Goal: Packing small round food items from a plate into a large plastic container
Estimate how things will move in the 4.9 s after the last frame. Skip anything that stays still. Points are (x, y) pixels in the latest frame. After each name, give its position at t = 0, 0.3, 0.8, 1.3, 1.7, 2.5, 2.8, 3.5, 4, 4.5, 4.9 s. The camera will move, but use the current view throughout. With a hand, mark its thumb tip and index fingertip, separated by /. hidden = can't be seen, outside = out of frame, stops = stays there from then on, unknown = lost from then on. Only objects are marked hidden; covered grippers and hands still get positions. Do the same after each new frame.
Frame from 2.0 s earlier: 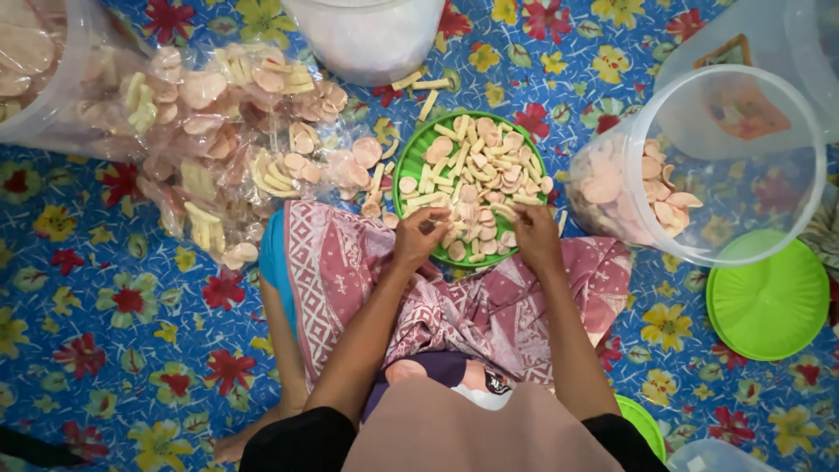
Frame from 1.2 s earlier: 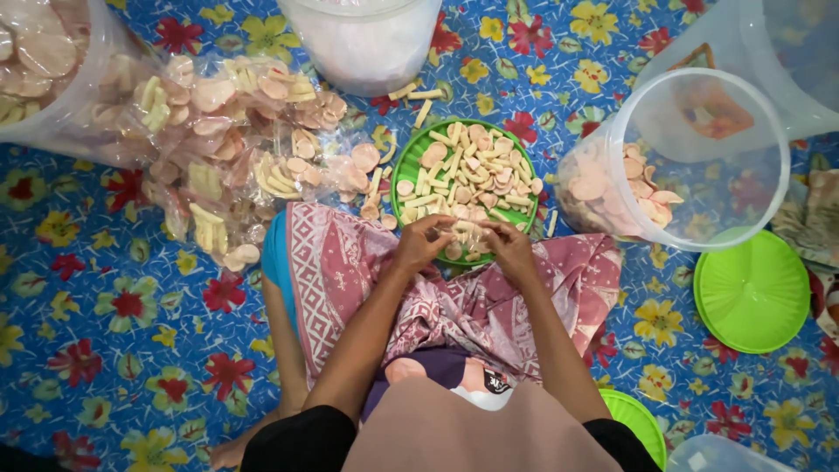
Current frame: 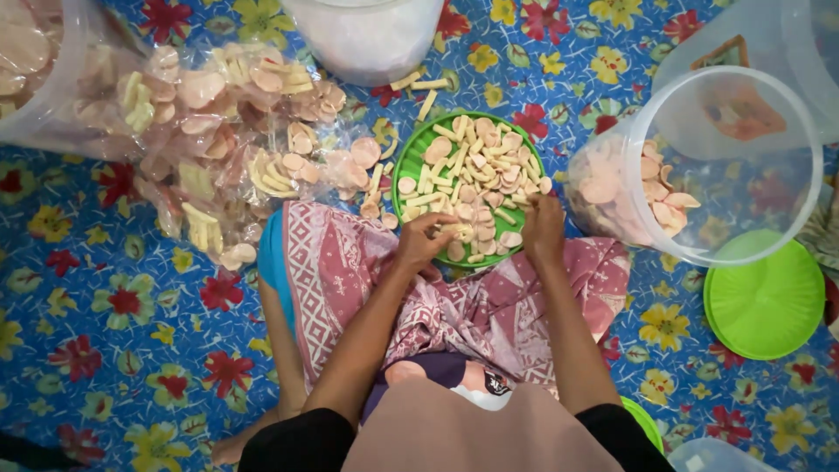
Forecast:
left hand: (458, 233)/(458, 216) (459, 231)/(456, 215) (460, 234)/(456, 214) (458, 243)/(459, 225) (460, 250)/(458, 222) (453, 229)/(451, 211) (454, 228)/(451, 210) (457, 234)/(456, 217) (460, 248)/(461, 226) (456, 240)/(443, 196) (456, 233)/(440, 192)
right hand: (530, 209)/(528, 199) (525, 210)/(530, 198) (495, 231)/(495, 218) (486, 234)/(487, 224) (483, 236)/(483, 229) (518, 222)/(518, 209) (505, 228)/(507, 217) (489, 233)/(487, 224) (475, 238)/(477, 229) (483, 230)/(489, 228) (476, 231)/(491, 215)

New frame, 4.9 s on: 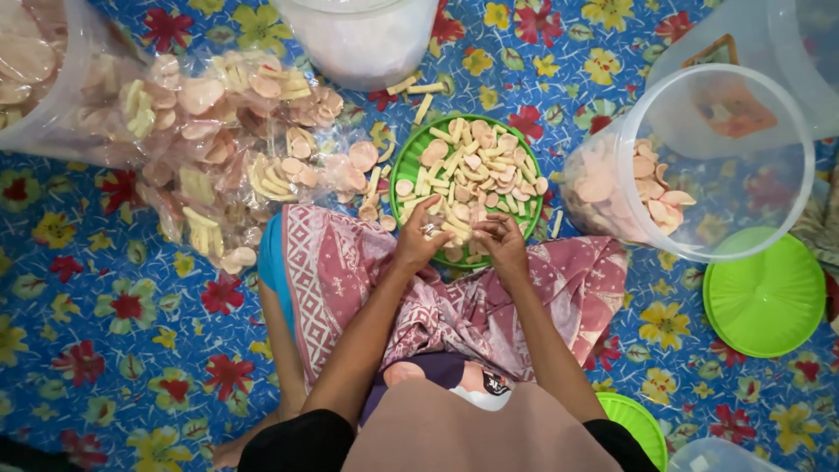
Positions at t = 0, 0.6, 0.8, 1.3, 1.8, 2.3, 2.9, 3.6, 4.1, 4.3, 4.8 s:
small clear plastic bag of yellow stick crackers: (455, 229) (446, 242) (445, 242) (452, 253) (453, 249) (433, 228) (188, 262) (214, 260) stops
small clear plastic bag: hidden hidden hidden hidden hidden hidden hidden (336, 171) (418, 219) (454, 242) (454, 241)
left hand: (454, 234)/(438, 194) (451, 232)/(444, 210) (446, 231)/(443, 226) (452, 248)/(452, 244) (447, 238)/(445, 241) (421, 218)/(421, 220) (159, 259)/(145, 260) (349, 175)/(329, 178) (414, 218)/(406, 210) (448, 234)/(438, 224) (437, 226)/(434, 218)
right hand: (474, 232)/(488, 215) (455, 244)/(453, 222) (454, 242)/(460, 213) (454, 248)/(456, 244) (459, 249)/(465, 252) (488, 230)/(485, 227) (477, 231)/(478, 224) (476, 231)/(478, 224) (474, 228)/(473, 222) (466, 234)/(467, 226) (475, 232)/(475, 228)

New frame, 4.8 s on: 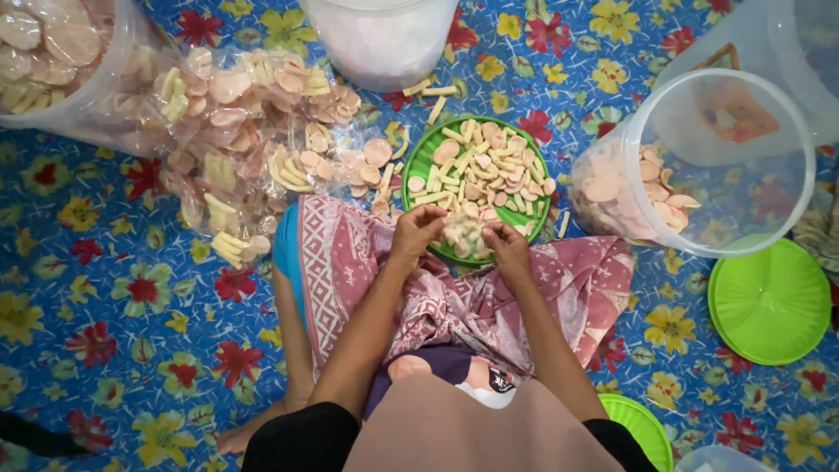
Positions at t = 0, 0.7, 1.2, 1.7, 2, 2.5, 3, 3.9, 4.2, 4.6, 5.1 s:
small clear plastic bag: (463, 236) (467, 236) (467, 232) (460, 224) (458, 219) (470, 232) (469, 245) (471, 239) (470, 237) (467, 234) (464, 242)
left hand: (447, 221)/(444, 212) (451, 232)/(449, 209) (450, 224)/(443, 199) (449, 210)/(437, 189) (453, 216)/(442, 185) (468, 236)/(465, 217) (467, 240)/(465, 232) (463, 233)/(461, 228) (464, 231)/(461, 226) (450, 217)/(457, 210) (464, 240)/(464, 219)
right hand: (483, 228)/(484, 224) (489, 229)/(488, 226) (484, 225)/(483, 224) (479, 222)/(479, 222) (476, 229)/(477, 219) (476, 230)/(477, 229) (471, 238)/(473, 238) (481, 226)/(484, 229) (477, 230)/(474, 227) (486, 231)/(478, 230) (475, 244)/(464, 237)

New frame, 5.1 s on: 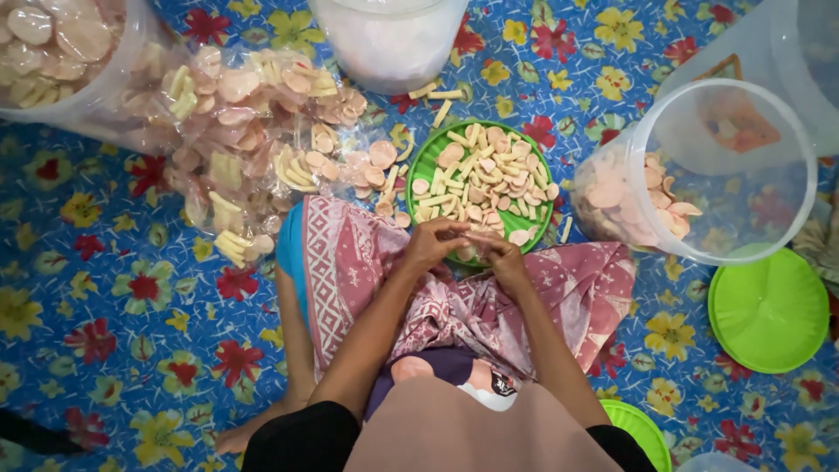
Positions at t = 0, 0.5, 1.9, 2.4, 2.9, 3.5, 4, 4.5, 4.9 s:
small clear plastic bag: (468, 246) (422, 200) (389, 181) (396, 175) (411, 180) (423, 186) (431, 203) (456, 227) (463, 232)
left hand: (469, 245)/(468, 224) (417, 200)/(412, 192) (381, 173)/(375, 167) (388, 173)/(383, 168) (407, 185)/(403, 178) (414, 193)/(412, 185) (423, 202)/(421, 193) (442, 221)/(444, 213) (451, 229)/(449, 218)
right hand: (479, 249)/(469, 242) (466, 223)/(460, 212) (394, 221)/(392, 209) (457, 206)/(458, 197) (454, 199)/(456, 184) (438, 213)/(447, 199) (468, 225)/(468, 214) (484, 241)/(483, 234) (481, 246)/(482, 233)

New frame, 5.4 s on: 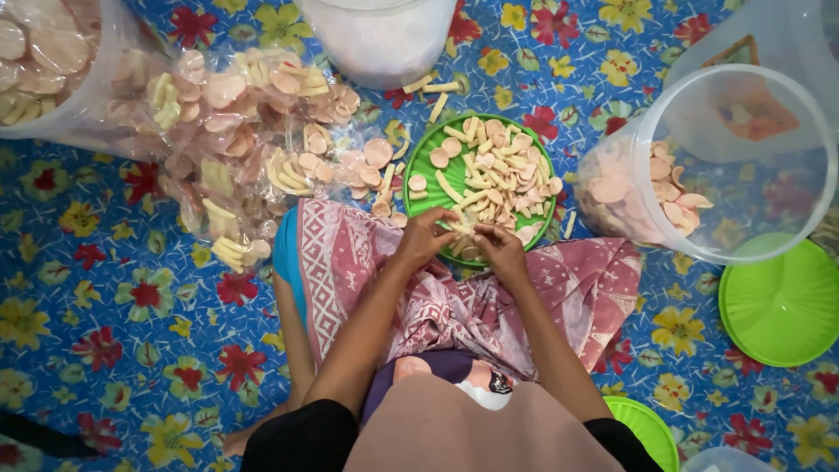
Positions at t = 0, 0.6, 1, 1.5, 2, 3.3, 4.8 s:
small clear plastic bag: (461, 232) (463, 234) (467, 235) (466, 235) (411, 195) (454, 221) (463, 229)
left hand: (457, 235)/(458, 214) (462, 230)/(465, 219) (461, 230)/(464, 215) (458, 228)/(461, 218) (411, 196)/(408, 184) (442, 214)/(444, 204) (460, 236)/(463, 210)
right hand: (474, 237)/(475, 227) (475, 229)/(477, 220) (479, 231)/(483, 229) (481, 230)/(485, 228) (467, 209)/(465, 203) (479, 231)/(484, 223) (468, 234)/(472, 224)

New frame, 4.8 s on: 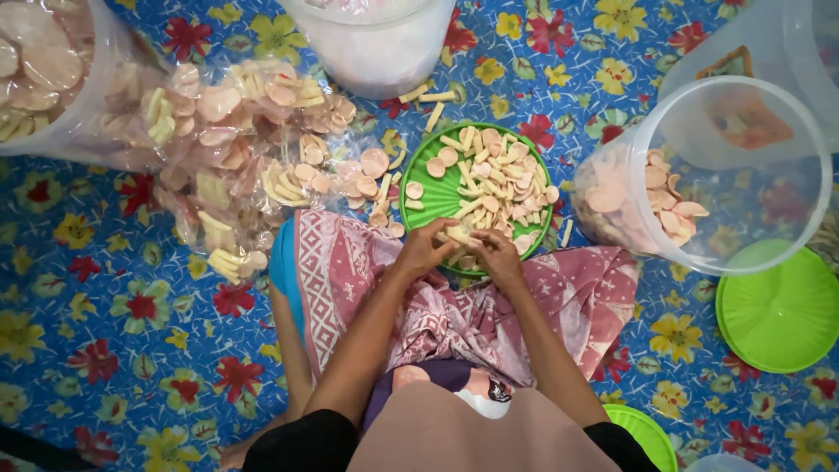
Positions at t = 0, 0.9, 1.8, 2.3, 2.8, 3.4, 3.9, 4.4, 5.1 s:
small clear plastic bag: (461, 240) (464, 244) (462, 251) (459, 247) (462, 239) (442, 225) (445, 228) (456, 234) (460, 236)
left hand: (459, 248)/(461, 222) (467, 253)/(465, 232) (459, 243)/(459, 241) (462, 253)/(462, 220) (453, 239)/(457, 219) (442, 224)/(439, 201) (441, 227)/(437, 204) (448, 236)/(447, 211) (454, 245)/(457, 218)
right hand: (467, 245)/(471, 234) (478, 238)/(481, 231) (470, 254)/(474, 246) (478, 246)/(480, 241) (478, 235)/(482, 229) (473, 212)/(474, 205) (476, 224)/(476, 212) (483, 245)/(487, 235) (482, 243)/(484, 233)

